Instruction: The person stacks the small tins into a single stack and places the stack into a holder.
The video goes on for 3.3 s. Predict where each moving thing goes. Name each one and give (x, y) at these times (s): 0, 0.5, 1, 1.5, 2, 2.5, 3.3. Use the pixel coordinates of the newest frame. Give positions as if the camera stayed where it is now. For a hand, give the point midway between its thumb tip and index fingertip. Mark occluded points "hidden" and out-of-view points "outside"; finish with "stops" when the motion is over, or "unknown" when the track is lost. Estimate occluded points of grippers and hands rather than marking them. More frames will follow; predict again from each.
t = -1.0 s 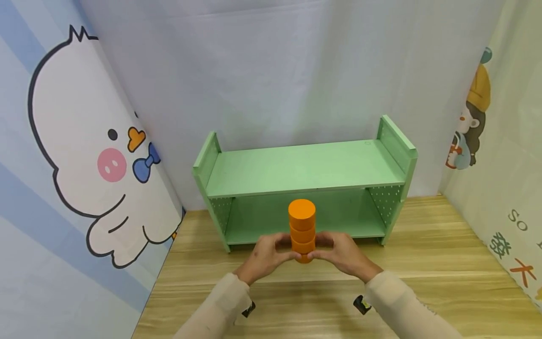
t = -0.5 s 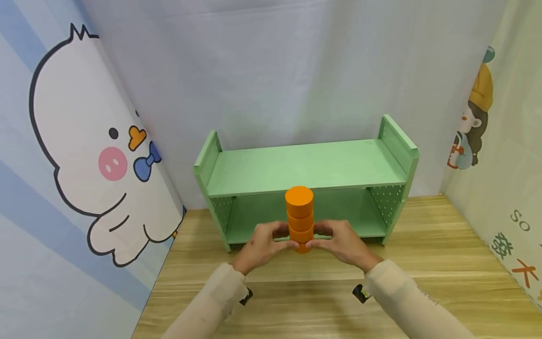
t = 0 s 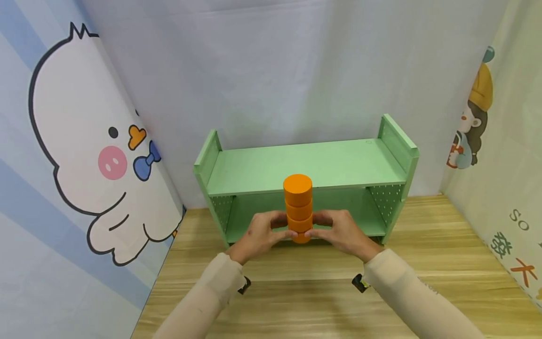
stack of orange round tins: (299, 207) (298, 195) (298, 183) (294, 172) (296, 163) (297, 159) (298, 151)
left hand: (293, 223) (292, 213) (291, 202) (289, 191) (289, 182) (291, 177) (291, 168)
right hand: (300, 223) (300, 213) (299, 202) (297, 192) (298, 183) (298, 179) (298, 169)

